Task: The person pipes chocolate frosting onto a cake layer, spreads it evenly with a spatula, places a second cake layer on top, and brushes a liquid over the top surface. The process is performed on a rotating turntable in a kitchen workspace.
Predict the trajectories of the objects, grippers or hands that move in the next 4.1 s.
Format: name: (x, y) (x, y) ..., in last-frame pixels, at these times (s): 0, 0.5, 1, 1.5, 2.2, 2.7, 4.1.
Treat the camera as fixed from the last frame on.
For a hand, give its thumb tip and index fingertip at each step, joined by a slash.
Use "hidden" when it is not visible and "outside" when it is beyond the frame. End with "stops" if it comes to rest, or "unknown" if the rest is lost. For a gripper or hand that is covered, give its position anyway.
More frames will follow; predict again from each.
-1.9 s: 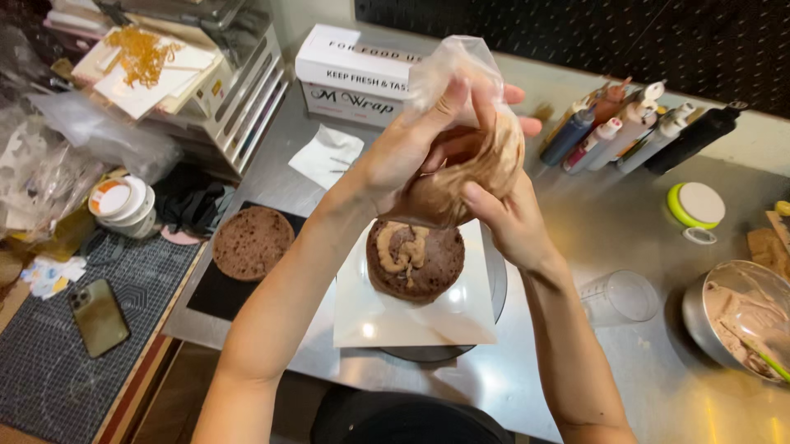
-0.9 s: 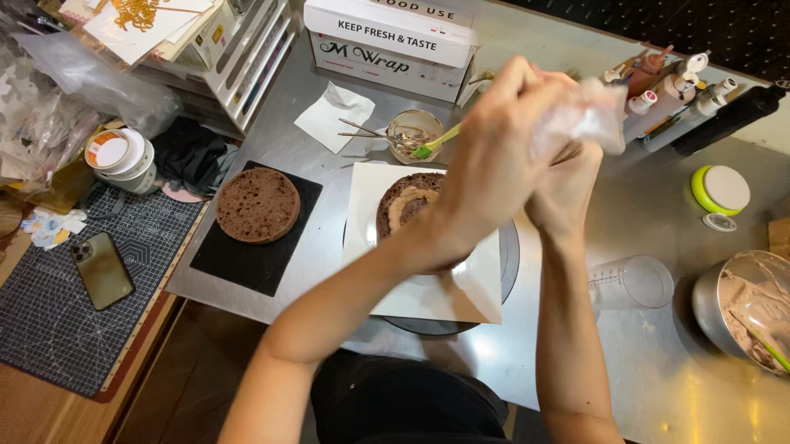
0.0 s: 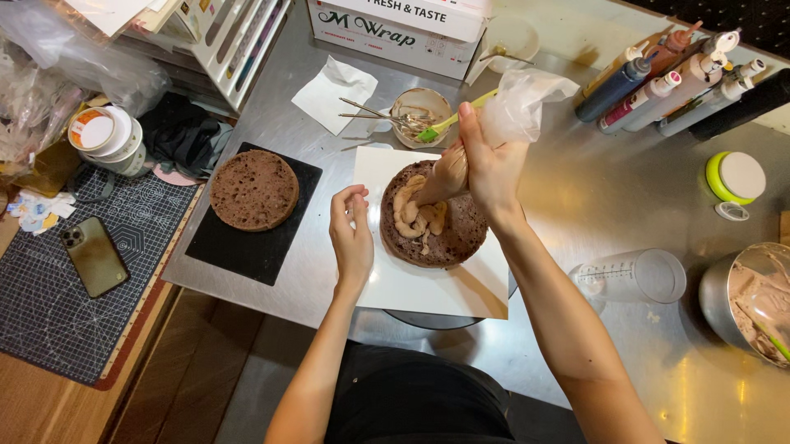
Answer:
piping bag of chocolate frosting: (475, 146) (493, 149) (463, 113) (438, 148) (505, 190) (480, 191) (529, 189)
left hand: (358, 198)/(362, 189) (360, 200)/(362, 191) (357, 200)/(358, 192) (356, 198)/(356, 189) (358, 201)/(358, 191) (359, 200)/(358, 192) (369, 166)/(366, 147)
right hand: (465, 108)/(464, 125) (490, 108)/(491, 128) (452, 69)/(450, 101) (412, 127)/(417, 155) (477, 158)/(484, 173) (458, 163)/(460, 178) (514, 146)/(515, 148)

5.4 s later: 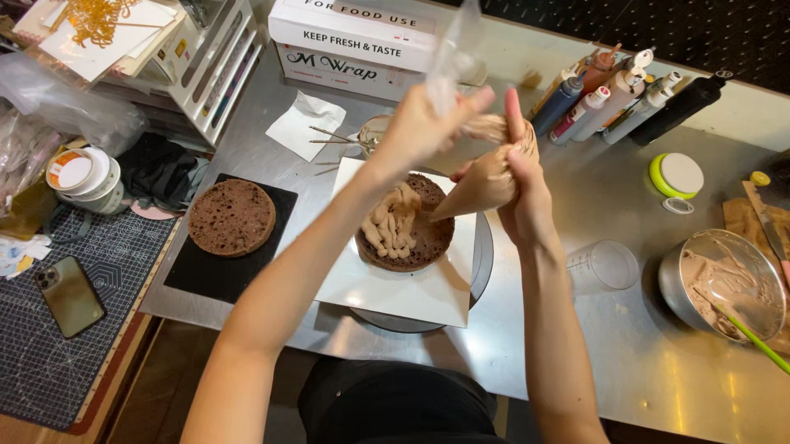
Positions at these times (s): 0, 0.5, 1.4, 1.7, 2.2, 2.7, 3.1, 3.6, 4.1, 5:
piping bag of chocolate frosting: (491, 173) (481, 221) (488, 175) (492, 192) (483, 221) (495, 185) (480, 154) (487, 137) (500, 158) (497, 178)
left hand: (483, 101)/(472, 127) (333, 194)/(323, 172) (340, 212)/(337, 192) stops
right hand: (511, 155)/(507, 100) (496, 188)/(479, 206) (505, 143)/(506, 152) (504, 154)/(498, 170) (493, 184)/(488, 190) (510, 152)/(505, 154) (494, 114)/(496, 130) (494, 98)/(488, 118) (507, 114)/(497, 128) (489, 144)/(486, 172)

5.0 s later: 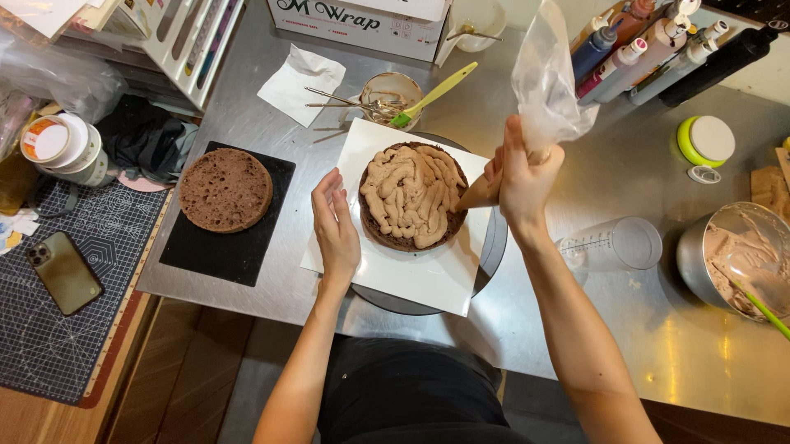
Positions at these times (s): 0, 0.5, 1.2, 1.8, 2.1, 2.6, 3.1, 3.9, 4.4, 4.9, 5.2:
piping bag of chocolate frosting: (518, 160) (525, 174) (497, 105) (449, 89) (407, 97) (428, 72) (454, 76) (490, 217) (614, 242) (707, 337) (676, 307)
white square cake board: (400, 215) (400, 215) (400, 215) (400, 215) (400, 215) (400, 215) (400, 215) (396, 207) (409, 220) (420, 227) (420, 227)
round gray turntable: (417, 224) (417, 224) (417, 224) (417, 224) (417, 224) (417, 224) (417, 224) (411, 211) (424, 226) (435, 232) (435, 232)
left hand: (337, 193)/(337, 173) (336, 193)/(336, 172) (337, 195)/(338, 175) (334, 196)/(335, 177) (332, 195)/(335, 176) (334, 194)/(335, 175) (331, 195)/(335, 177) (352, 246)/(334, 221) (354, 249)/(338, 226) (516, 308)/(511, 280) (765, 308)/(767, 297)
right hand: (512, 121)/(506, 153) (531, 133)/(525, 163) (502, 53)/(487, 92) (436, 57)/(436, 91) (388, 78)/(393, 109) (413, 29)/(413, 70) (446, 29)/(441, 70) (493, 191)/(475, 209) (652, 234)/(617, 237) (667, 311)/(673, 308) (651, 277)/(655, 270)

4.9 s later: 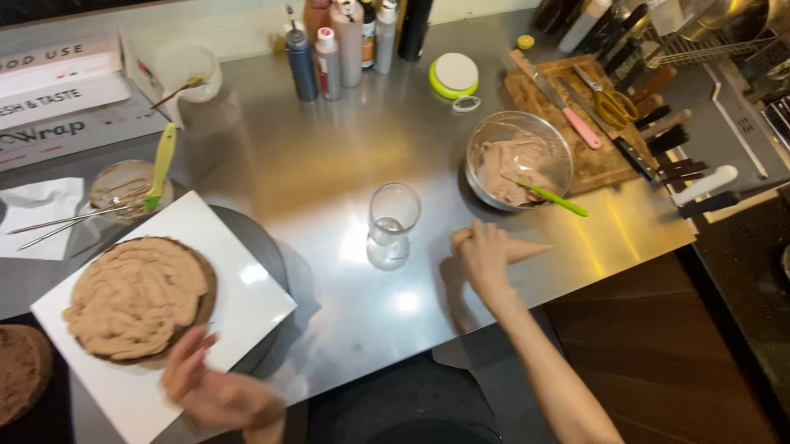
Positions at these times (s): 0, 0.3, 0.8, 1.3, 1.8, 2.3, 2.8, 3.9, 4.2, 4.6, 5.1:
piping bag of chocolate frosting: (506, 249) (481, 234) (459, 231) stops
pink-handled metal spatula: (559, 105) (559, 105) (560, 99) (523, 104) (253, 261) (230, 334) (259, 325) (269, 338) (266, 336) (264, 330) (261, 327)
frosted chocolate cake: (140, 300) (140, 300) (140, 300) (140, 300) (140, 300) (142, 295) (167, 302) (183, 303) (182, 299) (177, 288) (179, 280)
white square cake board: (160, 321) (160, 321) (160, 321) (160, 321) (160, 321) (157, 317) (184, 312) (185, 306) (180, 302) (170, 293) (174, 296)
left hand: (212, 372)/(196, 346) (473, 225)/(475, 213) (446, 226)/(446, 209) (453, 195)/(448, 181) (75, 421)/(68, 405) (135, 417)/(107, 398) (115, 425)/(105, 400) (121, 433)/(118, 406) outside/(152, 410) (223, 441)/(219, 403) (136, 411)/(122, 382)
right hand: (463, 246)/(467, 241) (442, 223)/(445, 214) (565, 128)/(576, 115) (531, 162)/(517, 146) (251, 280)/(232, 258) (233, 349)/(215, 329) (269, 341)/(250, 319) (279, 354)/(261, 329) (278, 354)/(257, 329) (272, 348)/(254, 321) (270, 346)/(250, 319)

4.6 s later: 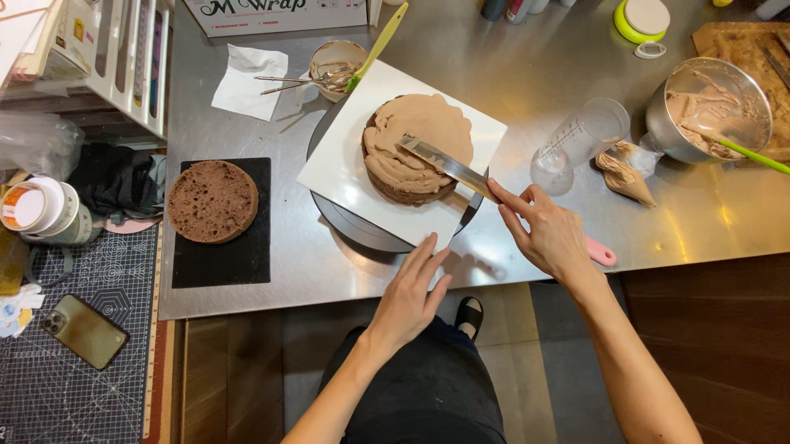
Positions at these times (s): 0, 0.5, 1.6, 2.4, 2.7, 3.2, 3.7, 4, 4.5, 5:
pink-handled metal spatula: (496, 194) (492, 191) (461, 165) (474, 144) (492, 178) (515, 201) (493, 211) (516, 174) (473, 205) (481, 176)
frosted chocolate cake: (416, 148) (414, 143) (406, 139) (415, 158) (407, 166) (414, 170) (426, 158) (421, 144) (414, 133) (392, 136)
white square cake board: (402, 154) (402, 158) (390, 161) (411, 161) (410, 174) (416, 177) (417, 162) (406, 157) (400, 149) (389, 161)
left hand: (446, 278)/(440, 249) (374, 239)/(364, 214) (384, 260)/(373, 234) (382, 241)/(377, 229) (341, 221)/(345, 206) (369, 239)/(357, 214) (450, 277)/(429, 239) (371, 220)/(369, 207) (404, 248)/(389, 217) (339, 219)/(335, 202)
right hand: (502, 210)/(491, 184) (498, 209)/(485, 182) (462, 174)/(449, 153) (481, 152)/(464, 136) (501, 189)/(479, 174) (519, 213)/(507, 191) (503, 228)/(489, 204) (519, 187)/(510, 164) (481, 216)/(467, 197) (483, 189)/(476, 167)

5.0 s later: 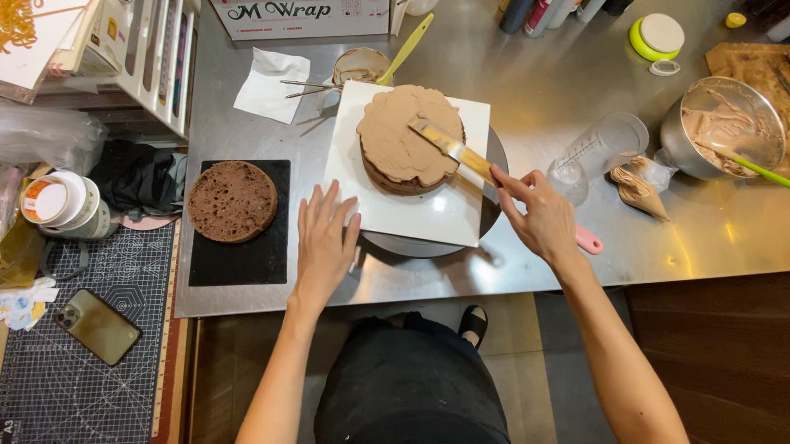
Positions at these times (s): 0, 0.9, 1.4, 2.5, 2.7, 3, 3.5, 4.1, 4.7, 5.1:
pink-handled metal spatula: (499, 180) (509, 197) (505, 231) (502, 195) (524, 174) (495, 192) (470, 215) (508, 217) (505, 240) (533, 199)
frosted chocolate cake: (411, 138) (413, 170) (433, 168) (442, 138) (434, 134) (420, 135) (406, 153) (426, 174) (443, 172) (449, 164)
white square cake board: (406, 163) (422, 182) (429, 172) (427, 153) (418, 151) (411, 161) (408, 173) (430, 185) (438, 176) (436, 172)
left hand: (358, 218)/(354, 202) (366, 250)/(362, 237) (477, 301)/(460, 264) (441, 251)/(430, 220) (407, 232)/(405, 218) (359, 218)/(349, 200) (430, 285)/(420, 259) (390, 266)/(380, 247) (465, 273)/(458, 255) (403, 254)/(394, 239)
right hand: (501, 193)/(494, 171) (515, 211)/(503, 187) (507, 243)/(496, 216) (509, 212)/(500, 188) (524, 183)/(522, 159) (498, 204)/(489, 181) (479, 231)/(468, 206) (513, 231)/(503, 206) (508, 251)/(497, 225) (528, 209)/(527, 183)

